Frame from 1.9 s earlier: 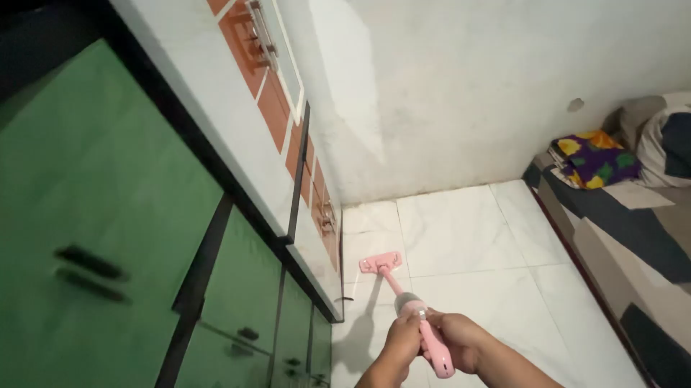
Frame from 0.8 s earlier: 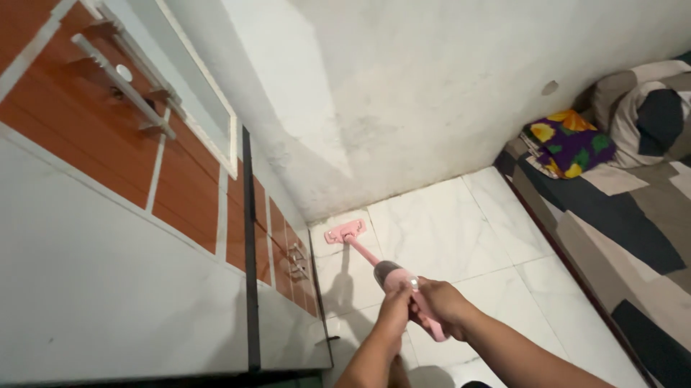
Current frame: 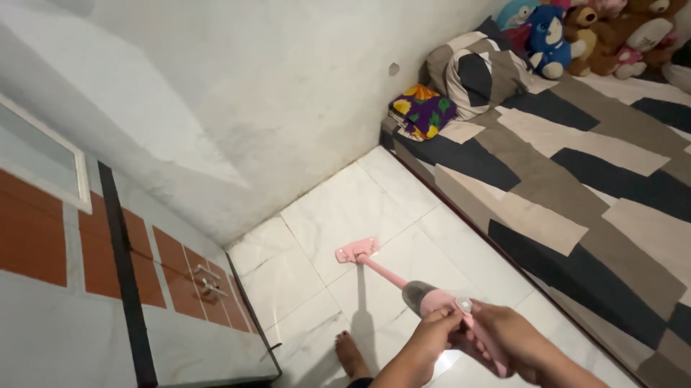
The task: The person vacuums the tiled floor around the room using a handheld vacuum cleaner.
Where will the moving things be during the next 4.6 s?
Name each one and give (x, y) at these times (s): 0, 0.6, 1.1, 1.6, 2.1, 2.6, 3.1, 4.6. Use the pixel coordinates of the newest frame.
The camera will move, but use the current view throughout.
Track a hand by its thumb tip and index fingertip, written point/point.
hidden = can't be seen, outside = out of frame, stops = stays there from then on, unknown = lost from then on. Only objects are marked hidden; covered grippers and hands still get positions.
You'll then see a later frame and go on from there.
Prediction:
pink stick vacuum cleaner: (420, 296) (321, 197) (326, 147) (338, 103) (333, 108) (331, 155) (376, 190) (446, 74)
left hand: (458, 309)/(468, 324) (332, 201)/(331, 214) (327, 152)/(329, 163) (340, 107)/(337, 118) (343, 119)/(342, 129) unknown
right hand: (474, 305)/(457, 318) (341, 211)/(328, 213) (334, 155)/(323, 157) (343, 101)/(330, 109) (343, 114)/(334, 121) (316, 164)/(321, 175) (359, 202)/(365, 208) (429, 101)/(450, 111)

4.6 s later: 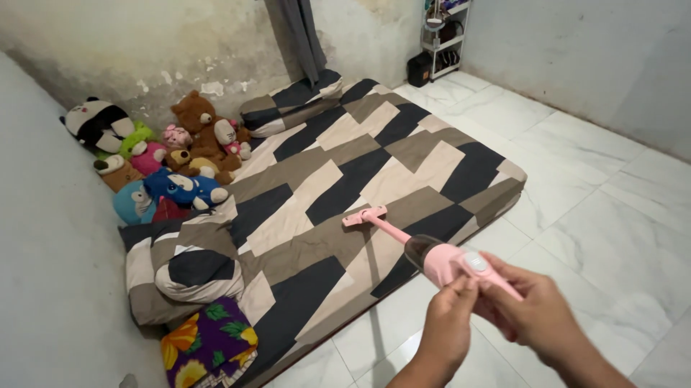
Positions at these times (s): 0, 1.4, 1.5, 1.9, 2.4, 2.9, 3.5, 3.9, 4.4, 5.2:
pink stick vacuum cleaner: (424, 252) (500, 289) (504, 281) (541, 237) (584, 179) (609, 117) (618, 82) (626, 48) (595, 28) (485, 21)
left hand: (471, 282)/(494, 285) (513, 305)/(517, 328) (515, 299)/(517, 322) (544, 253)/(546, 273) (599, 185)/(596, 205) (627, 118)/(625, 137) (629, 95)/(642, 105) (640, 55)/(653, 61) (609, 34)/(624, 34) (497, 28)/(504, 28)
right hand: (483, 277)/(476, 258) (510, 312)/(519, 307) (513, 304)/(523, 300) (545, 265)/(559, 262) (594, 194)/(605, 199) (627, 122)/(637, 129) (642, 74)/(631, 81) (650, 38)/(636, 51) (614, 20)/(606, 34) (504, 13)/(496, 21)

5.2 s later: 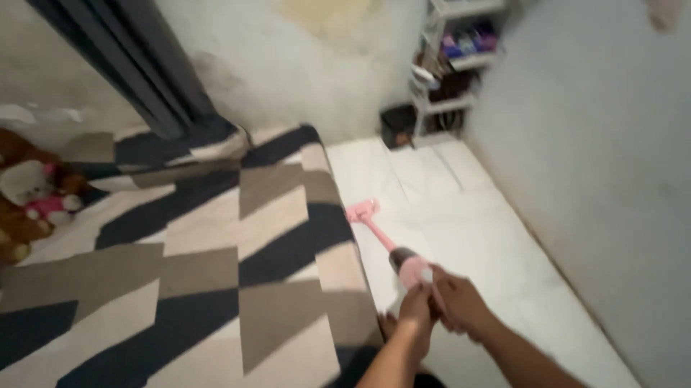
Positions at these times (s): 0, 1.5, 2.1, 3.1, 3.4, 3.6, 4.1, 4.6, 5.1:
pink stick vacuum cleaner: (404, 260) outside (469, 341) (480, 102) (462, 79) (457, 83) (441, 143) (475, 179) (481, 209)
left hand: (425, 288)/(440, 293) outside (492, 363)/(502, 382) (488, 116)/(490, 123) (472, 98)/(472, 109) (468, 103)/(469, 114) (436, 147)/(430, 156) (460, 196)/(451, 207) (466, 231)/(454, 242)
right hand: (438, 279)/(426, 272) outside (496, 368)/(493, 361) (496, 105)/(491, 114) (476, 81)/(482, 89) (471, 80)/(479, 92) (430, 156)/(427, 176) (468, 170)/(467, 183) (470, 206)/(469, 229)

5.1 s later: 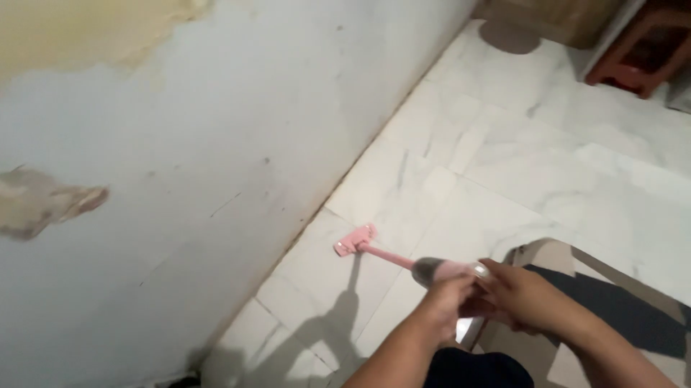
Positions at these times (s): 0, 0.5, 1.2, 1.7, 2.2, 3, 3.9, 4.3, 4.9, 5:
pink stick vacuum cleaner: (430, 272) (429, 270) (408, 148) (383, 127) (407, 82) outside outside outside outside outside
left hand: (470, 274)/(486, 279) (462, 277)/(467, 296) (415, 163)/(414, 179) (403, 119)/(405, 147) (399, 69)/(423, 102) outside/(468, 11) outside outside outside outside
right hand: (479, 276)/(478, 269) (465, 301)/(446, 296) (409, 171)/(407, 167) (412, 130)/(391, 137) (422, 86)/(403, 93) outside outside outside outside outside

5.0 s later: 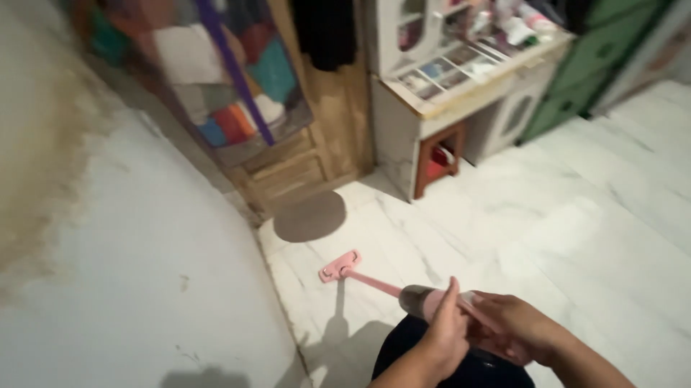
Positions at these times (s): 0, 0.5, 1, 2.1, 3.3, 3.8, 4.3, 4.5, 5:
pink stick vacuum cleaner: (417, 301) (436, 325) (415, 211) (399, 286) (527, 146) (567, 92) (649, 46) (657, 37) (690, 11)
left hand: (445, 283)/(482, 299) (457, 321)/(492, 341) (416, 220)/(443, 229) (420, 315)/(423, 349) (524, 141)/(530, 175) (570, 104)/(573, 128) (635, 55)/(654, 73) (674, 36)/(668, 62) outside
right hand: (474, 296)/(459, 317) (479, 341)/(465, 349) (434, 224)/(423, 229) (416, 338)/(419, 335) (545, 144)/(512, 147) (588, 84)/(564, 84) (667, 39)/(648, 51) (677, 46)/(657, 53) outside/(684, 36)

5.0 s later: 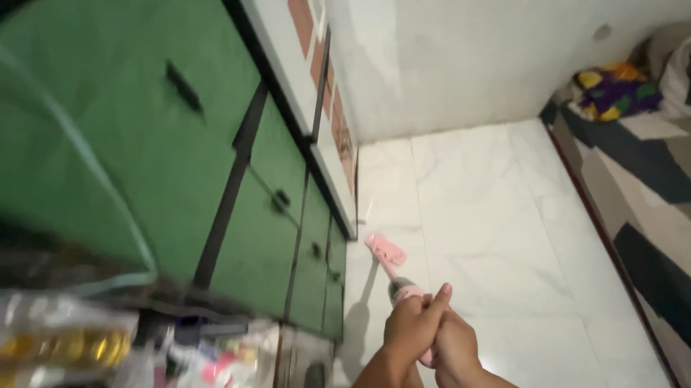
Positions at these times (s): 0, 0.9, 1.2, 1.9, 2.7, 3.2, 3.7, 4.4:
pink stick vacuum cleaner: (403, 290) (443, 140) (471, 97) (502, 60) (503, 53) (500, 88) (474, 160) (543, 199)
left hand: (448, 291)/(436, 322) (477, 135)/(457, 152) (480, 91)/(476, 107) (502, 54)/(496, 65) (496, 61)/(486, 69) (483, 97)/(470, 101) (453, 149)/(440, 146) (525, 200)/(508, 198)
right hand: (438, 311)/(421, 303) (465, 159)/(452, 159) (482, 105)/(467, 108) (498, 65)/(502, 75) (492, 62)/(499, 69) (477, 99)/(484, 114) (440, 167)/(439, 187) (527, 184)/(533, 192)

